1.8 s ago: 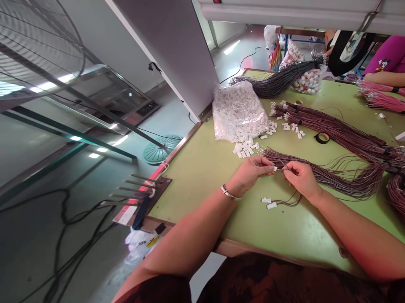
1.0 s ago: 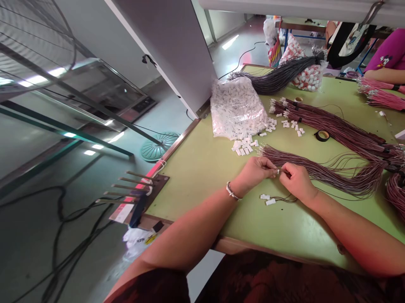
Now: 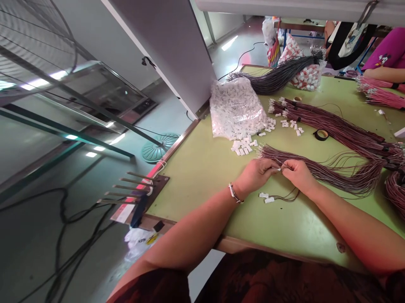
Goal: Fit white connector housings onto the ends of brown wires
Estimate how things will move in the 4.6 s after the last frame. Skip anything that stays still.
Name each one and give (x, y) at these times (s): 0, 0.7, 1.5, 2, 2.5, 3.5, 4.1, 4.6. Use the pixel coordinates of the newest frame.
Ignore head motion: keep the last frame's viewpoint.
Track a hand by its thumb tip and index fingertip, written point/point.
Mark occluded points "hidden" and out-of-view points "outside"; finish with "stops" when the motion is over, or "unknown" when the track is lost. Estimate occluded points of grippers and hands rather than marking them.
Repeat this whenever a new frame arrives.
white connector housing: (278, 169) (276, 169) (275, 167) (273, 166) (272, 166) (278, 170) (266, 189) (266, 189)
brown wire: (285, 170) (285, 170) (285, 169) (283, 169) (284, 169) (285, 172) (282, 190) (282, 190)
brown wire: hidden hidden hidden hidden hidden hidden (270, 167) (279, 167)
left hand: (275, 170)/(279, 171) (278, 167)/(274, 174) (277, 164)/(272, 170) (276, 162)/(269, 170) (275, 160)/(269, 167) (282, 168)/(276, 170) (246, 148)/(246, 152) (244, 152)/(249, 153)
right hand: (283, 171)/(286, 175) (283, 172)/(282, 174) (283, 170)/(285, 174) (286, 172)/(286, 173) (288, 172)/(286, 173) (283, 172)/(283, 174) (273, 172)/(269, 171) (279, 170)/(279, 173)

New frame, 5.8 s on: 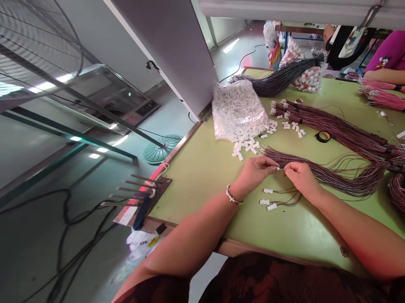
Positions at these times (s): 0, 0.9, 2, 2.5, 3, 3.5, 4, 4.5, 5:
white connector housing: (278, 168) (282, 175) (259, 189) stops
white connector housing: hidden hidden hidden (260, 159) (256, 158) (262, 159) (262, 159) (271, 161) (266, 169)
brown wire: (285, 169) (286, 174) (282, 189) stops
left hand: (278, 170)/(278, 169) (278, 177)/(280, 178) (250, 147)/(252, 149) (265, 162)/(268, 160) (263, 152)/(259, 156) (266, 154)/(265, 160) (265, 154)/(267, 156) (275, 163)/(270, 163) (273, 173)/(271, 173)
right hand: (286, 171)/(285, 177) (285, 175)/(285, 180) (280, 164)/(278, 165) (281, 164)/(279, 165) (278, 160)/(277, 161) (277, 163)/(279, 164) (278, 162)/(279, 164) (277, 164)/(278, 166) (277, 160)/(278, 163)

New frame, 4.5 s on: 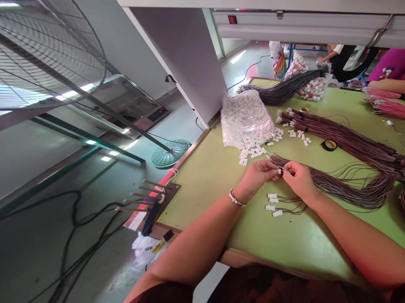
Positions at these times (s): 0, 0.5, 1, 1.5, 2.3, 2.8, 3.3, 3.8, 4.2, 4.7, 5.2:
white connector housing: (280, 171) (275, 178) (266, 189) stops
white connector housing: hidden hidden (249, 159) (267, 165) (277, 170) (272, 169) (279, 173) (280, 174) (279, 173) stops
brown wire: (285, 170) (285, 174) (281, 188) stops
left hand: (283, 172)/(277, 171) (280, 182)/(278, 181) (249, 163)/(248, 159) (266, 165)/(266, 163) (277, 169)/(275, 167) (272, 160)/(274, 166) (282, 173)/(277, 172) (281, 174)/(277, 174) (281, 174)/(277, 174) (275, 170)/(271, 169) (279, 172)/(275, 170)

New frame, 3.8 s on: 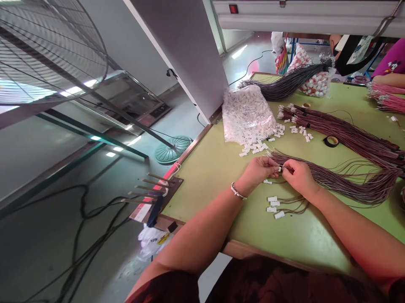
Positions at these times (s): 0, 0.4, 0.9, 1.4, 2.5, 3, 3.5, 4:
white connector housing: (268, 182) (268, 182) (268, 182) (268, 182) (268, 182) (267, 185) (267, 188) (267, 196)
white connector housing: (280, 169) (279, 168) (274, 167) (277, 166) (280, 165) (284, 167) (269, 187) (269, 192)
brown wire: (285, 169) (285, 169) (284, 167) (286, 166) (287, 166) (288, 168) (281, 185) (280, 192)
left hand: (282, 169)/(277, 169) (282, 169)/(278, 169) (276, 165)/(272, 164) (280, 167)/(276, 165) (280, 168)/(279, 170) (279, 170)/(281, 175) (261, 184)/(271, 190) (258, 189)/(270, 198)
right hand: (285, 170)/(283, 172) (285, 169)/(286, 172) (287, 168)/(287, 171) (288, 167)/(289, 170) (288, 169)/(289, 171) (286, 169)/(288, 172) (277, 178)/(276, 176) (278, 184)/(278, 184)

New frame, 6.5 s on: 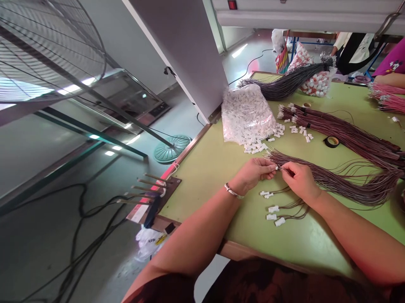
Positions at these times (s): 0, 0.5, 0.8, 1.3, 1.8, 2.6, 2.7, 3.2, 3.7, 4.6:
white connector housing: (277, 167) (279, 170) (275, 175) (268, 189) stops
white connector housing: hidden hidden hidden hidden (271, 160) (272, 165) (273, 167) (274, 166) (275, 168) (279, 169)
brown wire: (283, 169) (285, 172) (281, 174) (283, 190) (283, 190) (283, 190) (283, 190) (283, 190) hidden hidden
left hand: (280, 169)/(277, 169) (282, 172)/(279, 171) (275, 179)/(274, 178) (257, 152)/(259, 153) (270, 160)/(270, 163) (275, 164)/(275, 166) (276, 164)/(274, 167) (277, 162)/(273, 168) (277, 166)/(274, 168) (281, 168)/(278, 168)

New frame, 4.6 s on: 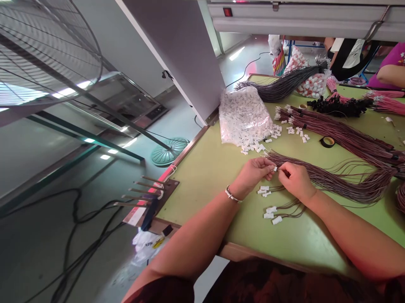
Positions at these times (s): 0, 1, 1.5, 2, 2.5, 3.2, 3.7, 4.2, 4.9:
white connector housing: (275, 168) (271, 165) (277, 169) (280, 171) (280, 170) (263, 195) stops
white connector housing: hidden hidden hidden hidden hidden hidden hidden (245, 152) (270, 164)
brown wire: (282, 170) (281, 168) (283, 169) (285, 170) (285, 169) (280, 191) stops
left hand: (277, 168)/(275, 168) (274, 164)/(272, 165) (275, 170)/(275, 171) (278, 172)/(278, 174) (277, 173)/(278, 174) (268, 188)/(268, 190) (264, 162)/(272, 164) (246, 153)/(249, 153) (269, 162)/(265, 161)

